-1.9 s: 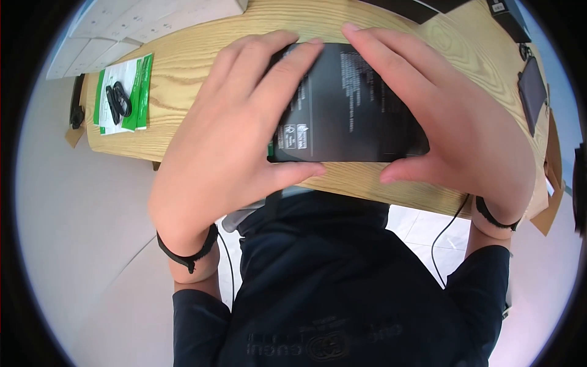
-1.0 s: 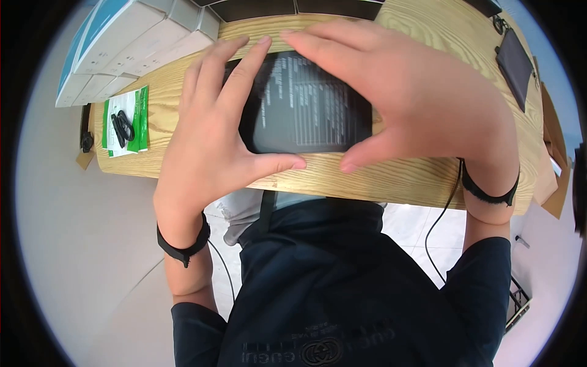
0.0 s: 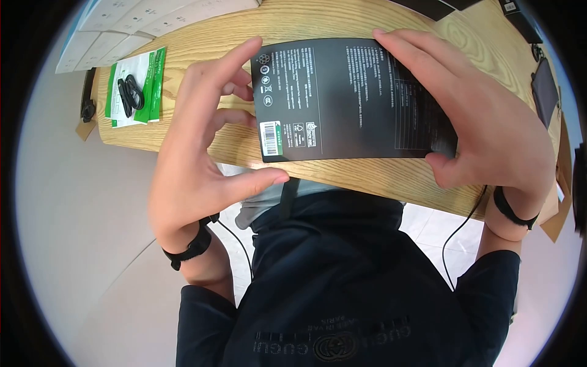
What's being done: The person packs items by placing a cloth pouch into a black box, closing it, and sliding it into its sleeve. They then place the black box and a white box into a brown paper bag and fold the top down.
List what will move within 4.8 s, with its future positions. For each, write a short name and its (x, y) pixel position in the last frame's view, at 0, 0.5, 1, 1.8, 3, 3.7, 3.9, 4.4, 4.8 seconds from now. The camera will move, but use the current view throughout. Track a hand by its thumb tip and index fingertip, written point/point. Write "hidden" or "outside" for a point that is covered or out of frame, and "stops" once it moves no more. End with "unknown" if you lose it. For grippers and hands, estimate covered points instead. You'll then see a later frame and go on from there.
black printed cardboard sleeve: (353, 99) (354, 104) (354, 107) (349, 115) (243, 111) (321, 162) (480, 112) hidden hidden
black box with hinged lid: hidden hidden hidden hidden (339, 90) (342, 33) (357, 52) (383, 91) (386, 95)
left hand: (284, 183)/(253, 47) (284, 183)/(265, 53) (287, 193)/(265, 64) (271, 181)/(302, 87) (208, 181)/(189, 87) (238, 214)/(210, 78) (363, 244)/outside (347, 164)/(357, 34) (343, 162)/(370, 38)
right hand: (454, 136)/(387, 43) (448, 148)/(377, 43) (436, 139)/(372, 48) (387, 108)/(361, 32) (410, 123)/(362, 15) (436, 144)/(385, 18) unknown

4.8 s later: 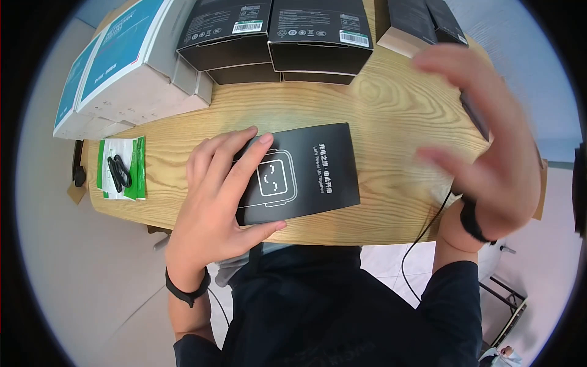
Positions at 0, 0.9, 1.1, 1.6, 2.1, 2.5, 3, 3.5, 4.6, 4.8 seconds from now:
black box with hinged lid: (289, 174) (251, 184) (244, 184) (281, 169) (286, 188) (287, 192) (304, 183) (336, 178) (400, 160) (400, 160)
dark gray drawstring pouch: (475, 115) (475, 115) (475, 115) (475, 115) (475, 115) (475, 115) (475, 115) (487, 101) (353, 241) (236, 240)
left hand: (274, 224)/(269, 139) (244, 227)/(204, 129) (242, 224)/(194, 130) (235, 220)/(230, 169) (258, 266)/(270, 215) (269, 251)/(266, 194) (263, 224)/(255, 151) (287, 207)/(313, 147) (310, 270)/(326, 262) (208, 275)/(205, 276)
right hand: (420, 150)/(419, 61) (294, 215)/(230, 157) (297, 223)/(225, 137) (478, 172)/(519, 129) (300, 230)/(295, 197) (308, 254)/(322, 217) (472, 138)/(474, 123) (489, 129)/(488, 130) (433, 271)/(424, 240) (483, 70)/(478, 64)

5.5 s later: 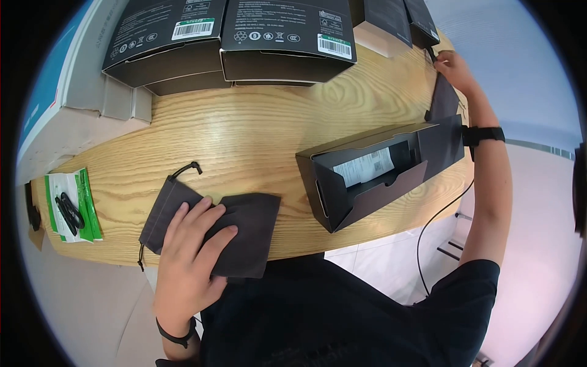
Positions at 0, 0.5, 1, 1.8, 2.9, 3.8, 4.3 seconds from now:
dark gray drawstring pouch: (216, 229) (213, 236) (214, 228) (169, 209) (143, 205) (167, 285) (227, 268)
coiled black cable: (434, 58) (523, 164) (276, 274) (263, 243) (214, 258) hidden hidden
left hand: (213, 269)/(227, 232) (196, 267)/(184, 213) (156, 255)/(174, 230) (221, 267)/(207, 265) (187, 249)/(204, 232) (173, 276)/(174, 265) (195, 262)/(221, 234)
right hand: (434, 62)/(436, 61) (531, 154)/(525, 147) (262, 291)/(272, 273) (234, 260)/(233, 229) (240, 277)/(211, 263) (267, 280)/(220, 279) (270, 315)/(257, 280)

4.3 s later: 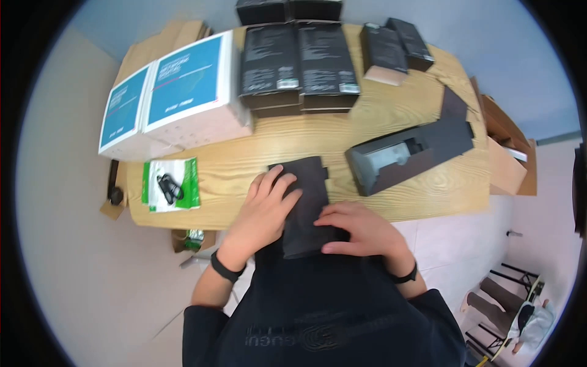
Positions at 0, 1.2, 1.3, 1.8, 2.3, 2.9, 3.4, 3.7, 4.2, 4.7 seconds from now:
dark gray drawstring pouch: (303, 204) (280, 181) (280, 178) (286, 177) (296, 162) (306, 146) (308, 151) (302, 154) (299, 161) (297, 163)
left hand: (278, 214)/(299, 193) (275, 188)/(259, 169) (275, 189)/(259, 169) (275, 188)/(265, 178) (281, 189)/(274, 167) (282, 201)/(293, 170) (287, 191)/(296, 171) (297, 193)/(297, 181) (302, 205)/(299, 185) (300, 219)/(301, 191)
right hand: (325, 248)/(320, 221) (305, 195)/(300, 183) (309, 196)/(305, 186) (317, 194)/(313, 187) (328, 190)/(323, 183) (324, 181)/(319, 169) (333, 191)/(327, 182) (332, 193)/(328, 184) (327, 192)/(318, 177) (324, 188)/(320, 178)

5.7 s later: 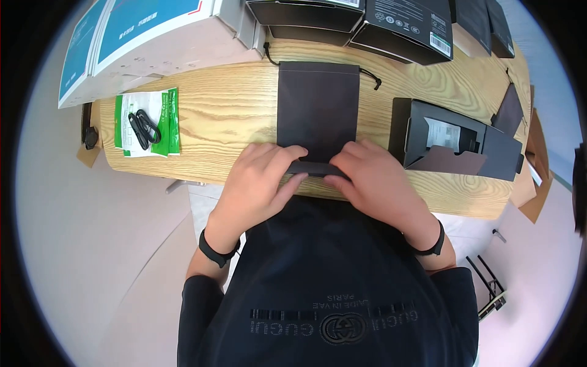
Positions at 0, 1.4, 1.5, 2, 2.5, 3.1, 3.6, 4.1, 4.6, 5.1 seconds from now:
black box with hinged lid: (442, 138) (442, 138) (442, 138) (442, 138) (442, 138) (442, 138) (439, 143) (400, 162) (406, 169) (398, 165)
dark gray drawstring pouch: (317, 121) (313, 134) (313, 132) (316, 128) (313, 133) (315, 127) (316, 131) (376, 186) (424, 173) (408, 162)
left hand: (300, 178)/(306, 154) (284, 155)/(297, 134) (287, 145)/(297, 124) (289, 139)/(296, 127) (299, 148)/(303, 120) (294, 132)/(316, 114) (281, 147)/(306, 128) (332, 206)/(351, 177) (393, 188)/(418, 174) (364, 181)/(384, 169)
right hand: (334, 180)/(339, 167) (335, 159)/(331, 144) (336, 153)/(333, 141) (332, 167)/(323, 143) (333, 148)/(328, 127) (355, 192)/(350, 170) (449, 180)/(458, 160) (427, 205)/(429, 190) (420, 225)/(425, 217) (417, 221)/(422, 215)

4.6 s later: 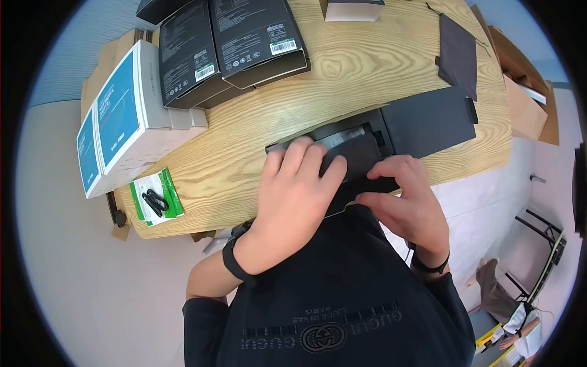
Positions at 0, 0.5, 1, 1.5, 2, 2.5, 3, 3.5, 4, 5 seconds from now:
black printed cardboard sleeve: (353, 8) (353, 8) (353, 8) (353, 8) (353, 8) (353, 8) (353, 8) (353, 8) (353, 8) outside
black box with hinged lid: (338, 161) (334, 160) (328, 157) (333, 155) (314, 164) (313, 163) (324, 159) (327, 161) (327, 162) (292, 183)
dark gray drawstring pouch: (347, 156) (334, 154) (334, 148) hidden hidden hidden hidden hidden hidden hidden
left hand: (326, 183)/(336, 159) (301, 188)/(314, 170) (302, 178)/(303, 149) (305, 183)/(307, 157) (286, 209)/(258, 152) (281, 207)/(265, 157) (284, 204)/(263, 149) (286, 203)/(267, 152) (298, 204)/(273, 151) (269, 222)/(250, 164)
right hand: (373, 207)/(366, 196) (373, 204)/(365, 196) (372, 163)/(369, 154) (491, 164)/(488, 137) (289, 232)/(274, 179) (291, 208)/(272, 164) (293, 202)/(271, 165) (294, 204)/(278, 172) (297, 204)/(281, 174) (364, 6)/outside

